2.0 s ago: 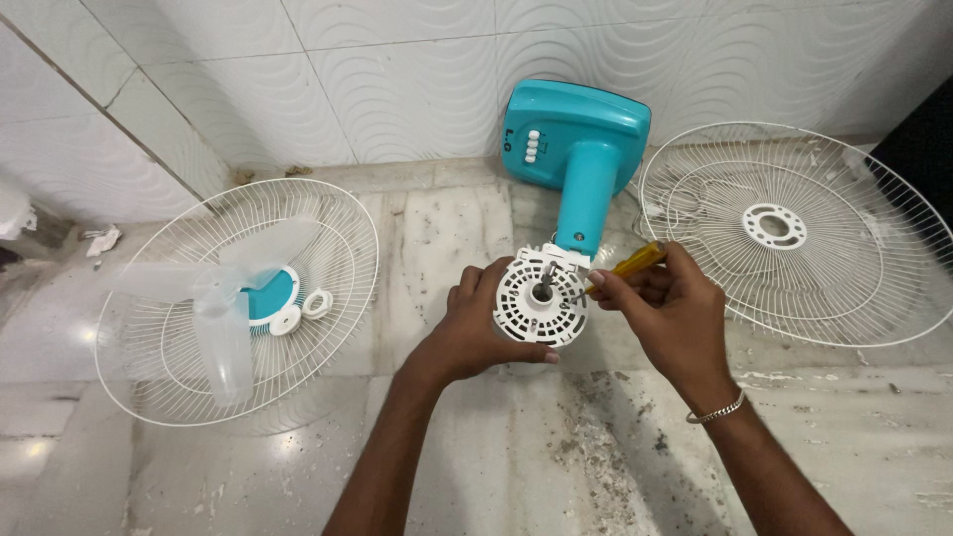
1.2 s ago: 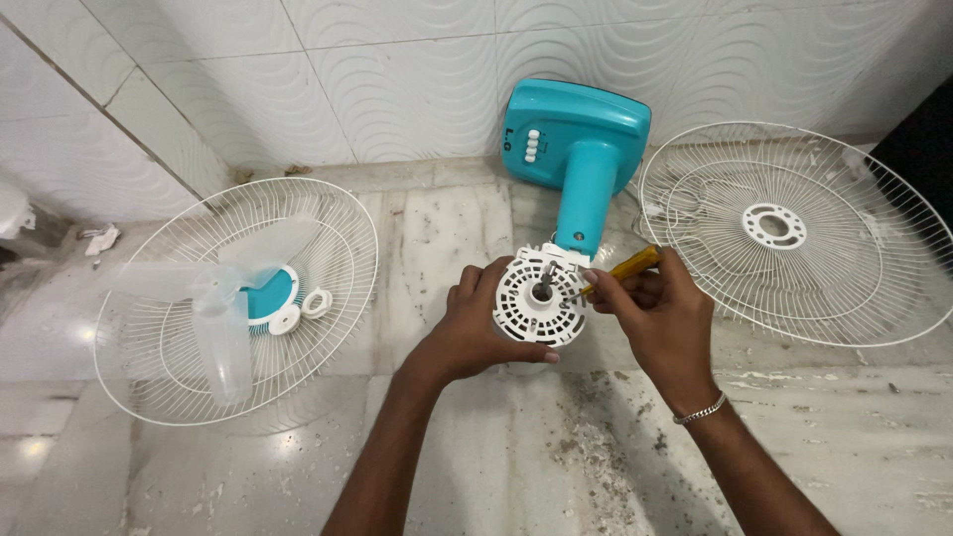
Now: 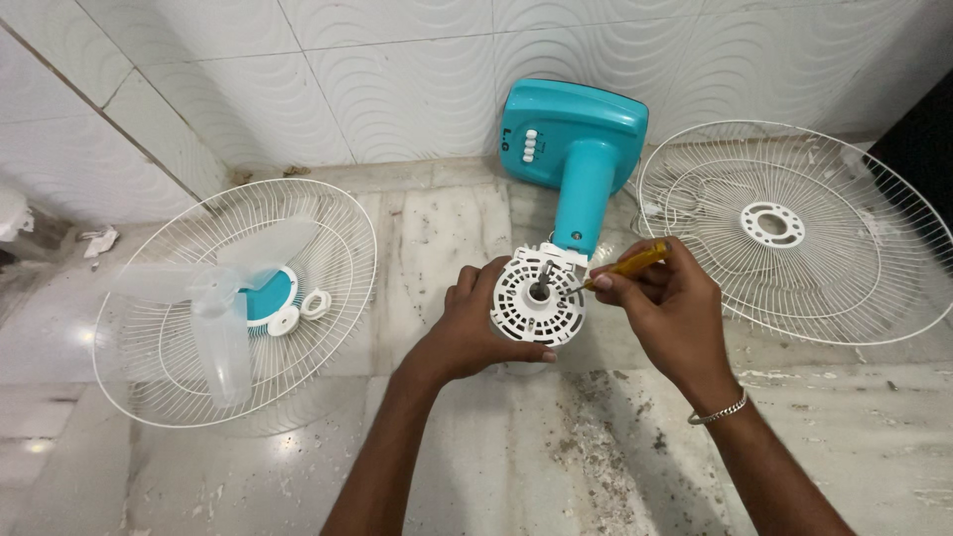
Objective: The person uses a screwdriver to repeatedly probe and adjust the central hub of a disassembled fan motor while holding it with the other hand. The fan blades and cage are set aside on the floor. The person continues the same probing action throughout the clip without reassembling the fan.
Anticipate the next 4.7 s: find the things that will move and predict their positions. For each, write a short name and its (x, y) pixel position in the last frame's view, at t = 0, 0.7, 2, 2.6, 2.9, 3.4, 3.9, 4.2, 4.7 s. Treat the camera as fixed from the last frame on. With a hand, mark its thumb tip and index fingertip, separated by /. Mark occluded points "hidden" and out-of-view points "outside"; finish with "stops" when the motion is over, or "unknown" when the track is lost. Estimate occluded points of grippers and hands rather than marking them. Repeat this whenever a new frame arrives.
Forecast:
yellow-handled screwdriver: (624, 266) (618, 271) (618, 268) (611, 270) (606, 285) (697, 250) (749, 331) (737, 308) (700, 331)
right hand: (610, 276)/(621, 257) (588, 285)/(617, 272) (594, 285)/(616, 269) (584, 289)/(612, 269) (593, 301)/(600, 278) (684, 268)/(714, 228) (763, 325)/(759, 314) (726, 321)/(735, 316) (683, 340)/(705, 337)

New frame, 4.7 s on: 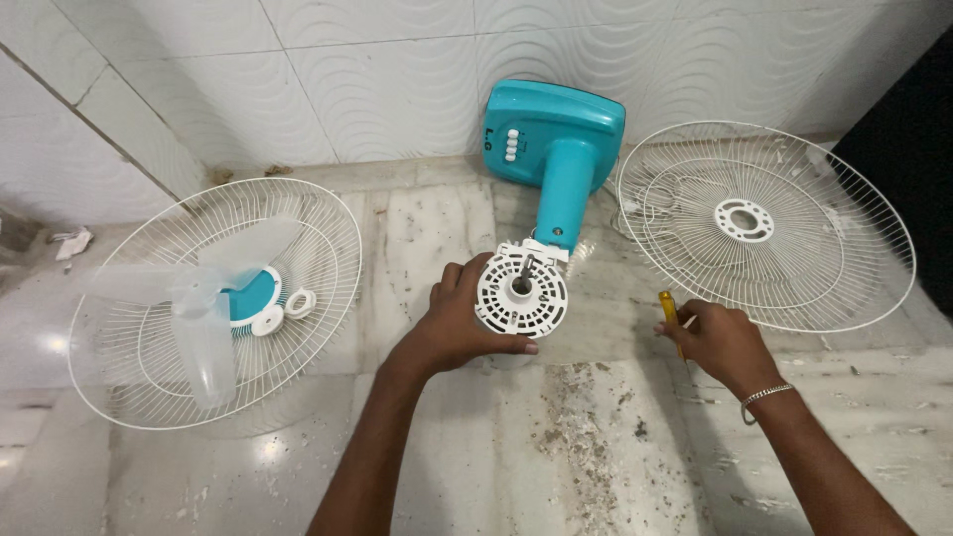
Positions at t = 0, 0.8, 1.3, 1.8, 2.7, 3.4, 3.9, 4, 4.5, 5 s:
yellow-handled screwdriver: (673, 322) (657, 348) stops
right hand: (657, 331)/(678, 327) (638, 320)/(664, 324) (560, 301)/(561, 283) (550, 306)/(556, 295) (563, 295)/(567, 286) (646, 282)/(637, 273) (775, 329)/(770, 317) (786, 335)/(786, 324) (870, 347)/(878, 342) (840, 377)/(850, 376)

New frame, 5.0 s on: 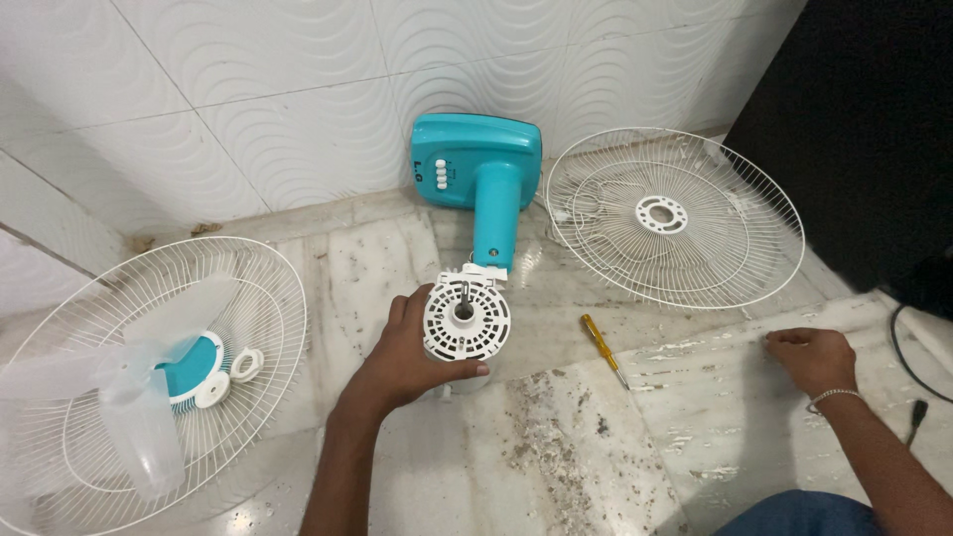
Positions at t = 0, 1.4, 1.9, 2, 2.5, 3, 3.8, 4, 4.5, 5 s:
yellow-handled screwdriver: (603, 348) (603, 348) (603, 348) (603, 348) (588, 330) (595, 303) (532, 263) (490, 287) (486, 307) (480, 311)
left hand: (486, 377)/(435, 285) (484, 377)/(435, 285) (478, 373)/(435, 286) (478, 373)/(435, 287) (477, 376)/(432, 286) (481, 376)/(438, 288) (473, 380)/(438, 289) (475, 380)/(428, 284) (469, 387)/(434, 284) (469, 385)/(432, 289)
right hand: (767, 345)/(775, 342) (744, 320)/(750, 313) (613, 322)/(618, 316) (603, 328)/(607, 317) (583, 342)/(593, 323) (592, 293)/(601, 280) (558, 258)/(571, 233) (519, 286)/(528, 267) (501, 305)/(512, 285) (493, 320)/(506, 291)

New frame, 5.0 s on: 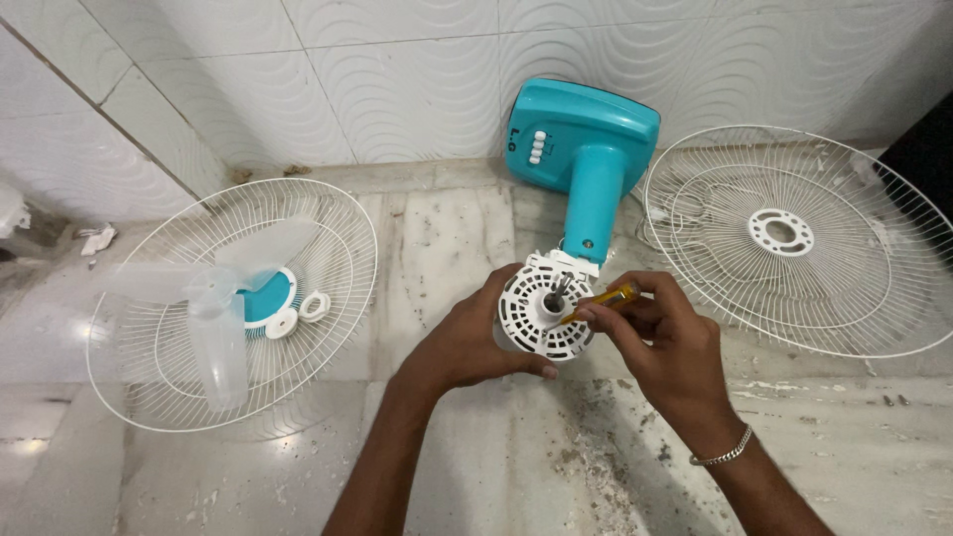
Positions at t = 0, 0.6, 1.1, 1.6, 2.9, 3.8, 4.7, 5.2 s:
yellow-handled screwdriver: (594, 305) (594, 309) (622, 292) (608, 303) (629, 288) (605, 302) (605, 311) (609, 301)
right hand: (594, 314)/(614, 286) (584, 325)/(585, 300) (624, 298)/(628, 280) (605, 298)/(618, 285) (633, 291)/(636, 272) (597, 300)/(612, 288) (595, 322)/(596, 303) (600, 302)/(613, 286)

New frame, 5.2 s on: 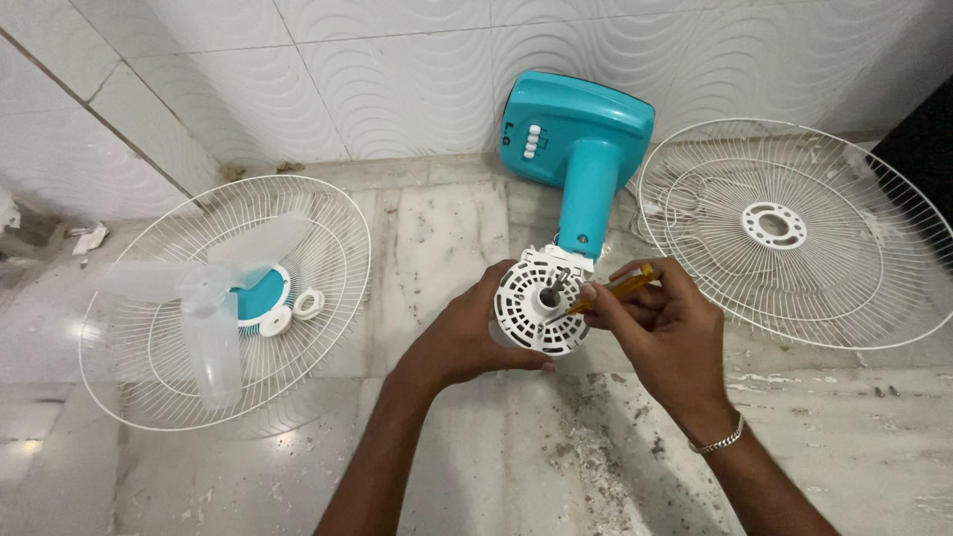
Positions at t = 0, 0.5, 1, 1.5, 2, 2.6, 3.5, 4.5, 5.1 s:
yellow-handled screwdriver: (606, 293) (601, 297) (598, 294) (595, 311) (616, 286) (604, 293) (599, 295) (612, 289) (605, 291)
right hand: (597, 295)/(611, 279) (588, 299)/(603, 286) (583, 299)/(607, 291) (589, 323)/(580, 307) (607, 284)/(626, 274) (590, 296)/(607, 287) (587, 310)/(591, 290) (594, 291)/(622, 268) (584, 297)/(610, 274)

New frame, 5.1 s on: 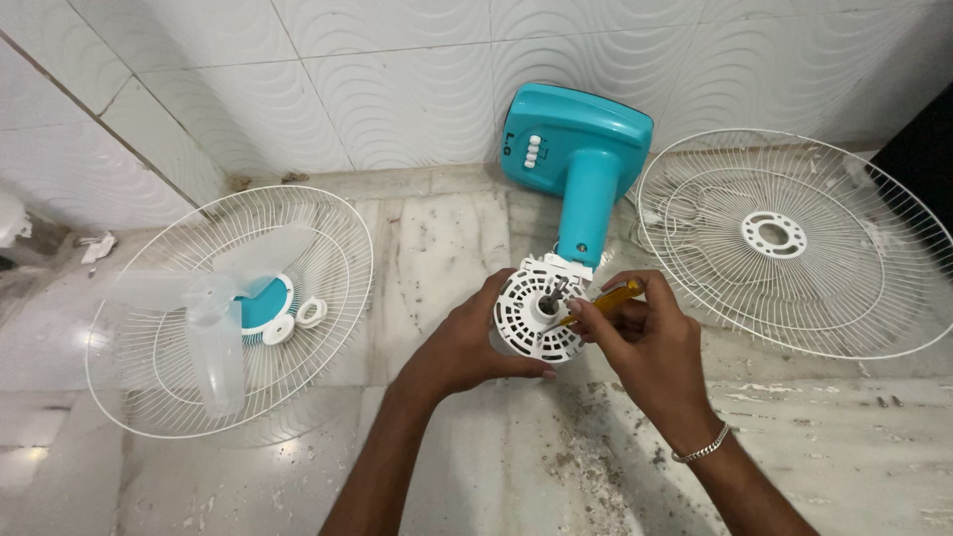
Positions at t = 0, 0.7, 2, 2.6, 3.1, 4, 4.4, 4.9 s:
right hand: (579, 310)/(605, 287) (597, 314)/(606, 291) (616, 287)/(618, 267) (623, 292)/(613, 289) (611, 304)/(602, 279) (597, 307)/(607, 272) (589, 315)/(599, 279) (578, 322)/(590, 274)

